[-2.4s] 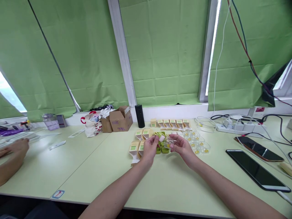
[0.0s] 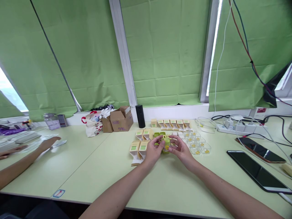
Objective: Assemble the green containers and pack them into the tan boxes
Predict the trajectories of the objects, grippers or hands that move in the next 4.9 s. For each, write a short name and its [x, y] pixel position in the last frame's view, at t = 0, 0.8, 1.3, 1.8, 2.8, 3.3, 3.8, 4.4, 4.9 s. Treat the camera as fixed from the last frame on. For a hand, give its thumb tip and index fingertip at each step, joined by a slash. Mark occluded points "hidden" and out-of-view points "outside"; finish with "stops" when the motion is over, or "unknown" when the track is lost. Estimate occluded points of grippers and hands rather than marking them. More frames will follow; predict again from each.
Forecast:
green lid with white insert: [166, 140] [168, 141] [171, 138] [171, 137] [168, 141] [170, 149] [172, 154] stops
clear container base with yellow print: [167, 146] [168, 145] [172, 140] [173, 140] [169, 144] [171, 154] [172, 160] stops
left hand: [166, 140]/[164, 136] [169, 145]/[166, 139] [167, 145]/[165, 137] [168, 145]/[166, 138] [171, 149]/[167, 137] [174, 158]/[172, 147] [174, 164]/[174, 152] [161, 134]/[163, 133] unknown
right hand: [169, 148]/[169, 138] [170, 145]/[170, 139] [175, 139]/[173, 135] [176, 139]/[175, 135] [170, 148]/[171, 136] [179, 137]/[179, 134] stops

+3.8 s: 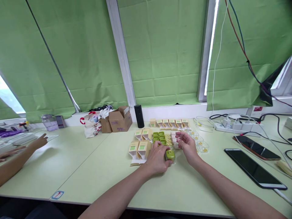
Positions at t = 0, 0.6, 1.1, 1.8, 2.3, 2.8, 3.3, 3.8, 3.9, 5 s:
small tan box with green label: [159, 123] [159, 123] [159, 123] [161, 121] [169, 116] [176, 126] [175, 133] [167, 138] [167, 138] [160, 135]
left hand: [173, 163]/[172, 152] [159, 134]/[161, 132] unknown
right hand: [176, 138]/[176, 134] [177, 138]/[176, 134] [176, 138]/[176, 135] [177, 137]/[176, 134] [176, 131]/[175, 129] [174, 134]/[173, 128] [174, 140]/[170, 131] [176, 139]/[174, 132] [176, 139]/[174, 132] [174, 140]/[172, 134]

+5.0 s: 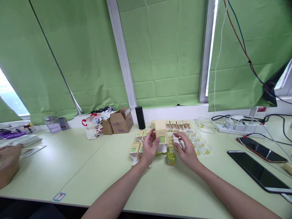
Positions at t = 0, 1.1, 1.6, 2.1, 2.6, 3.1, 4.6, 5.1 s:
left hand: [159, 138]/[156, 130] [160, 137]/[156, 136] [165, 146]/[163, 134] [164, 144]/[163, 135] [163, 144]/[164, 136] [165, 145]/[165, 138] unknown
right hand: [175, 142]/[173, 135] [173, 145]/[167, 139] [174, 142]/[170, 135] [172, 144]/[169, 136] [172, 145]/[169, 136] [171, 144]/[169, 136] [173, 144]/[169, 136] [171, 146]/[168, 137]

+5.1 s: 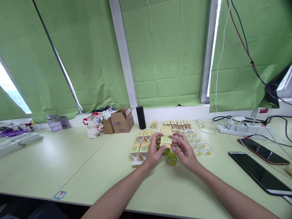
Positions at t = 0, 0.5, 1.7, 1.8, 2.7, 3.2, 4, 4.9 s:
green lid with white insert: [172, 156] [172, 156] [172, 156] [172, 156] [172, 156] [173, 156] [181, 152] [180, 153]
clear container base with yellow print: [173, 162] [173, 162] [173, 162] [173, 162] [173, 162] [174, 162] [181, 159] [179, 159]
small tan box with green label: [166, 138] [167, 137] [166, 135] [166, 135] [160, 134] [163, 136] [170, 160] [169, 163]
right hand: [173, 146]/[169, 137] [172, 146]/[170, 137] [171, 145]/[169, 136] [170, 145]/[168, 137] [174, 148]/[169, 137] [175, 160]/[173, 156] [182, 157]/[180, 153] [183, 159]/[179, 153]

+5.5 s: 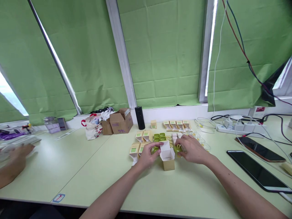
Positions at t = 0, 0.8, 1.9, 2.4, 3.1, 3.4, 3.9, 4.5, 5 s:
green lid with white insert: [178, 148] [170, 144] [168, 154] [168, 157] [169, 158] [169, 158] [169, 158] [170, 158] hidden
clear container base with yellow print: [178, 155] [166, 148] [168, 159] hidden hidden hidden hidden hidden hidden
left hand: [161, 151]/[163, 145] [159, 155]/[163, 144] [158, 156]/[164, 144] [158, 156]/[165, 144] [159, 155]/[164, 142] [160, 151]/[164, 143] [166, 151]/[164, 145] [168, 153]/[163, 147] [168, 153]/[163, 147]
right hand: [180, 152]/[177, 147] [172, 148]/[168, 141] [171, 159]/[169, 155] [170, 155]/[171, 159] [174, 146]/[169, 148] [177, 146]/[173, 141] [174, 150]/[172, 139] [170, 150]/[170, 140] [169, 152]/[169, 142]

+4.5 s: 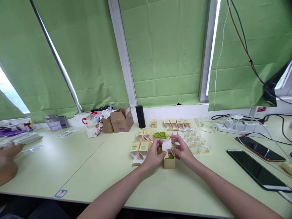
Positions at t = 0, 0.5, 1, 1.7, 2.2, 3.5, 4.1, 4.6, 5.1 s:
left hand: [168, 151]/[163, 145] [168, 151]/[163, 145] [167, 151]/[163, 145] [166, 153]/[165, 151] [164, 154]/[163, 154] [164, 160]/[164, 161] [162, 153]/[165, 154] [158, 153]/[161, 156] [160, 155]/[163, 158]
right hand: [170, 148]/[171, 139] [169, 150]/[169, 140] [169, 150]/[169, 141] [172, 151]/[171, 150] [173, 154]/[173, 154] [173, 159]/[174, 161] [173, 160]/[174, 160] [180, 154]/[174, 149] [180, 151]/[172, 145]

